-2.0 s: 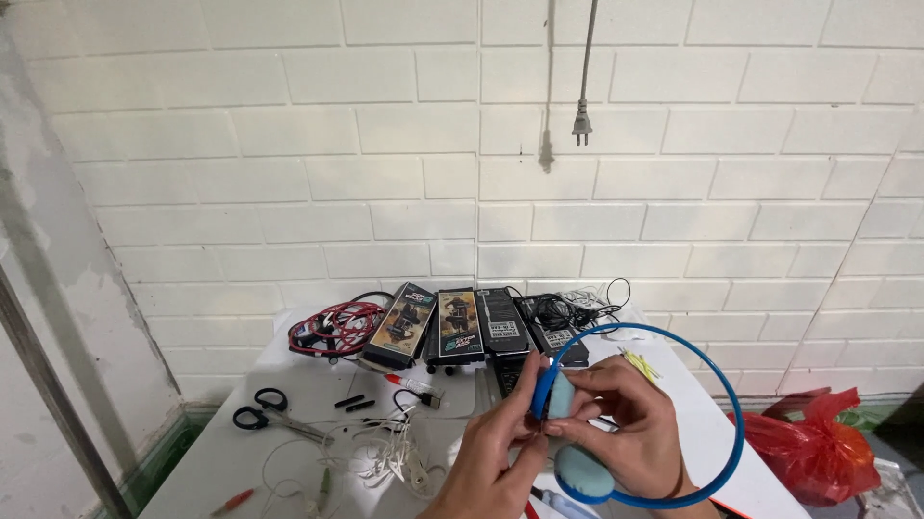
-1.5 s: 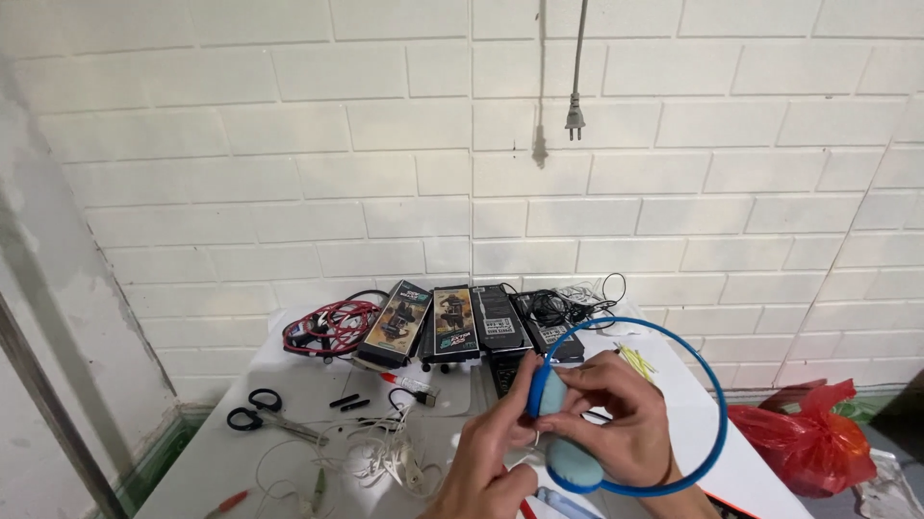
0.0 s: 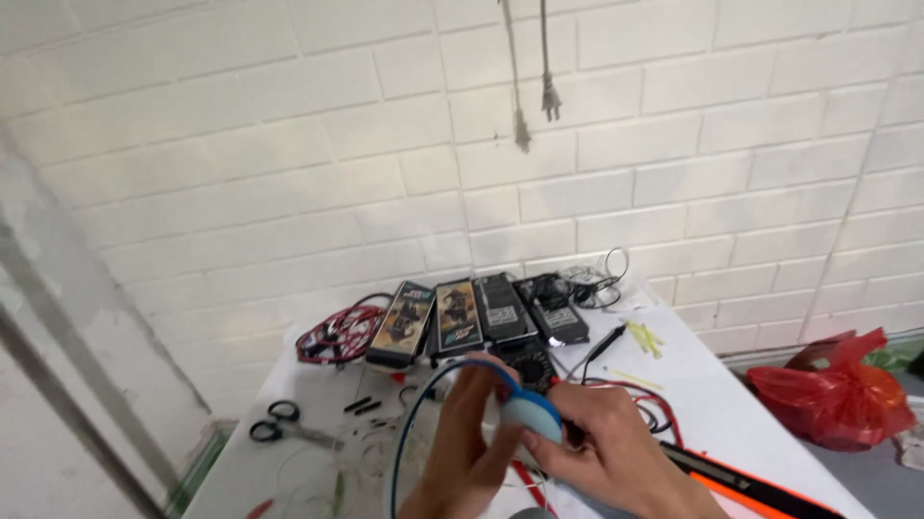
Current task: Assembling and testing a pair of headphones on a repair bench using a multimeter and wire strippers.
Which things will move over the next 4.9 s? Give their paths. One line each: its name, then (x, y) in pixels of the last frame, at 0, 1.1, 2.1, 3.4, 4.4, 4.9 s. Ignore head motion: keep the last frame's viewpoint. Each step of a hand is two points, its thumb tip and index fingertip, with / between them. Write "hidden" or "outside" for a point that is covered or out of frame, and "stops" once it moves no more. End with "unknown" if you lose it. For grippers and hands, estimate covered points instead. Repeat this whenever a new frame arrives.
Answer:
blue headphones: (528, 418) (531, 430) (414, 356) (447, 388) (436, 398) (439, 397)
small light-blue handled tool: (574, 486) (574, 486) (574, 486) (485, 392) (478, 403) (475, 406)
left hand: (517, 407)/(521, 394) (506, 398)/(509, 439) (378, 342)/(397, 313) (376, 356)/(461, 323) (350, 369)/(463, 341) (346, 365)/(457, 340)
right hand: (526, 433)/(564, 439) (526, 405)/(541, 438) (553, 475)/(576, 451) (483, 402)/(483, 391) (484, 413)/(482, 397) (485, 416)/(481, 409)

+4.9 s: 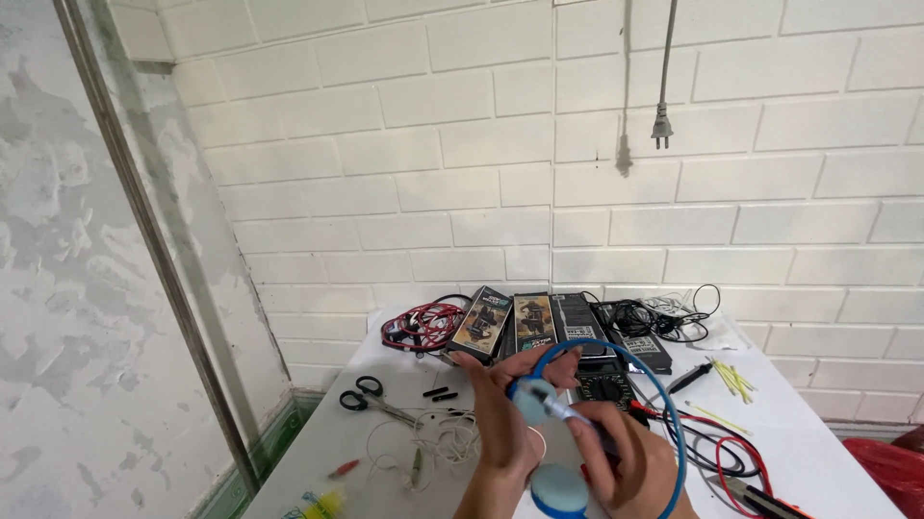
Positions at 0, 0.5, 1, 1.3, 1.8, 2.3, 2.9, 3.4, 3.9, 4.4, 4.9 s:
blue headphones: (536, 399) (533, 399) (533, 400) (512, 389) (509, 389) (541, 401) (546, 409) (538, 406) (507, 367) (536, 364) (527, 373)
small light-blue handled tool: (569, 414) (568, 415) (571, 405) (565, 418) (567, 416) (572, 409) (584, 422) (574, 435) (578, 399) (579, 390) (627, 353)
left hand: (456, 354)/(557, 349) (457, 353)/(557, 351) (457, 353)/(550, 340) (432, 354)/(533, 342) (435, 350)/(526, 333) (470, 351)/(566, 354) (509, 334)/(591, 356) (542, 358)/(579, 363) (502, 348)/(510, 315) (545, 373)/(548, 380) (534, 354)/(538, 370)
right hand: (577, 425)/(572, 419) (574, 427)/(569, 414) (581, 418)/(578, 409) (582, 435)/(575, 420) (579, 432)/(575, 413) (579, 424)/(570, 412) (593, 432)/(580, 413) (591, 436)/(583, 425) (596, 412)/(586, 407) (579, 404)/(574, 384) (626, 366)/(602, 388)

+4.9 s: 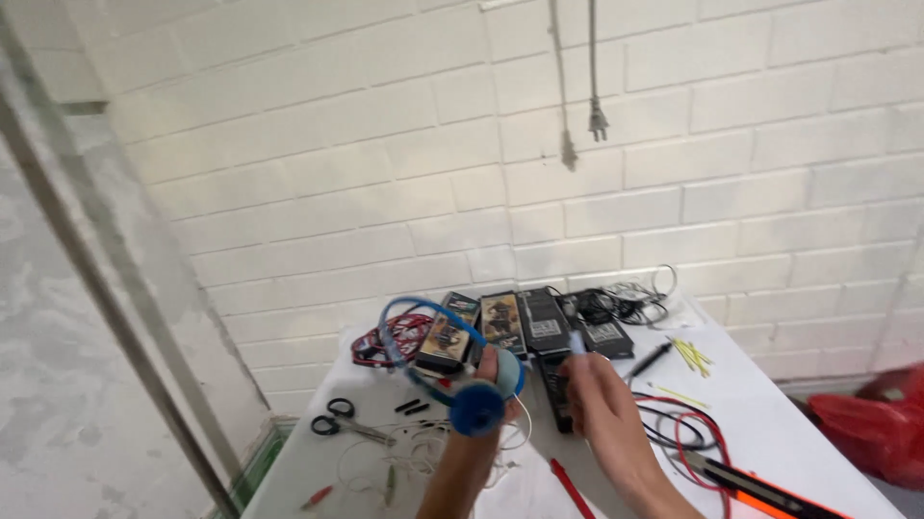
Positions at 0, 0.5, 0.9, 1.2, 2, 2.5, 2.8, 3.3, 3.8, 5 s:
blue headphones: (488, 375) (524, 389) (523, 389) (491, 384) (512, 392) (492, 383) (488, 385) (484, 381) (462, 380) (508, 421)
small light-blue handled tool: (577, 345) (585, 392) (581, 394) (552, 385) (574, 407) (578, 383) (604, 389) (654, 400) (717, 415) (717, 415)
left hand: (493, 355)/(499, 371) (516, 382)/(535, 377) (516, 378)/(530, 373) (469, 358)/(502, 361) (523, 397)/(509, 361) (490, 357)/(485, 388) (492, 353)/(491, 375) (493, 358)/(495, 358) (446, 362)/(468, 366) (434, 371)/(503, 405)
right hand: (577, 357)/(558, 381) (546, 396)/(545, 392) (542, 400)/(543, 399) (568, 392)/(555, 402) (562, 406)/(552, 393) (583, 388)/(575, 389) (646, 360)/(650, 377) (643, 339)/(613, 332) (516, 455)/(536, 380) (631, 374)/(573, 405)

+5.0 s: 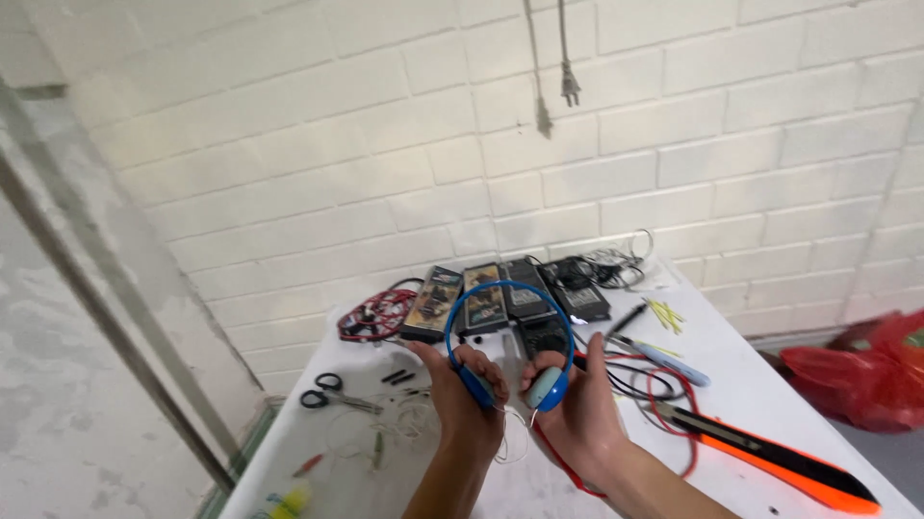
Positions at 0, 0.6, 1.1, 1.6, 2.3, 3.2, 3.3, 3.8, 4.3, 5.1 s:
blue headphones: (481, 385) (522, 388) (553, 377) (415, 325) (413, 327) (413, 328) (413, 328) (414, 328) (504, 365) (521, 390)
left hand: (407, 342)/(474, 369) (460, 332)/(548, 357) (573, 401)/(573, 367) (403, 327)/(410, 306) (400, 331)/(411, 306) (399, 332)/(410, 307) (399, 333)/(410, 308) (401, 331)/(412, 307) (512, 378)/(517, 350) (497, 345)/(526, 385)
right hand: (598, 334)/(542, 366) (630, 326)/(592, 373) (655, 324)/(600, 334) (578, 322)/(578, 305) (567, 360)/(535, 293) (567, 370)/(532, 302) (564, 372)/(533, 301) (640, 291)/(524, 291) (613, 305)/(582, 349) (644, 307)/(570, 323)

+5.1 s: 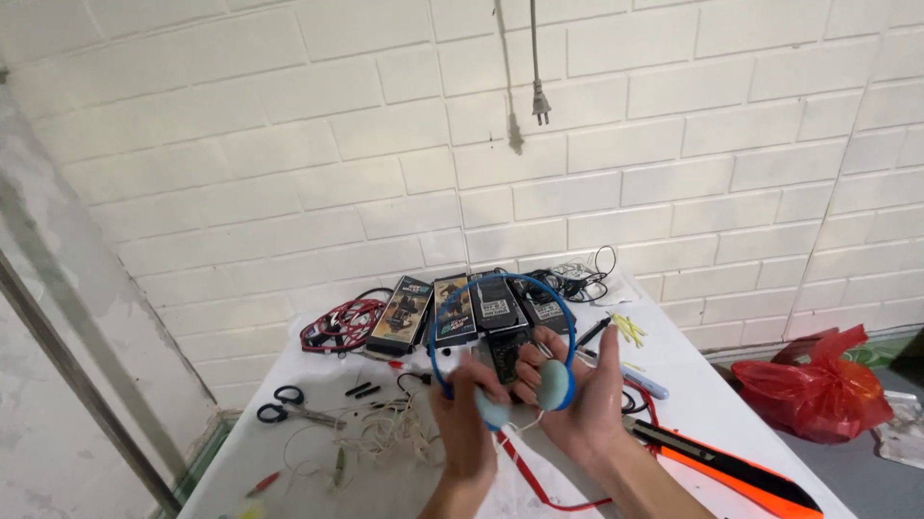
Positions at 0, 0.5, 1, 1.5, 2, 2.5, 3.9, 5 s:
blue headphones: (491, 404) (443, 400) (432, 395) (394, 382) (461, 408) (416, 400) (581, 426) (579, 426)
left hand: (467, 358)/(496, 400) (402, 353)/(446, 394) (396, 350)/(419, 383) (341, 353)/(377, 372) (401, 358)/(469, 385) (421, 371)/(428, 306) (572, 449)/(555, 341) (569, 443)/(552, 347)
right hand: (611, 322)/(540, 337) (573, 327)/(502, 347) (564, 332)/(487, 346) (515, 414)/(492, 330) (556, 353)/(553, 397) (586, 328)/(504, 317) (624, 315)/(543, 295) (644, 303)/(523, 283)

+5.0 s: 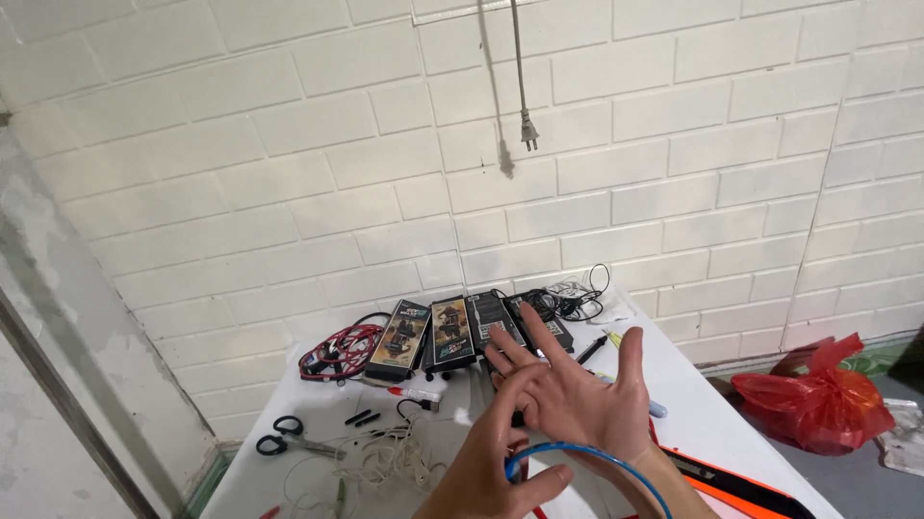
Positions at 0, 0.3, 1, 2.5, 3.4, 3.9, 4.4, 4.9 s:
left hand: (571, 466)/(550, 369) (557, 476)/(551, 383) (542, 471)/(551, 386) (532, 460)/(553, 378) (537, 464)/(564, 396) (532, 464)/(556, 389) (537, 467)/(561, 410) (542, 468)/(568, 387)

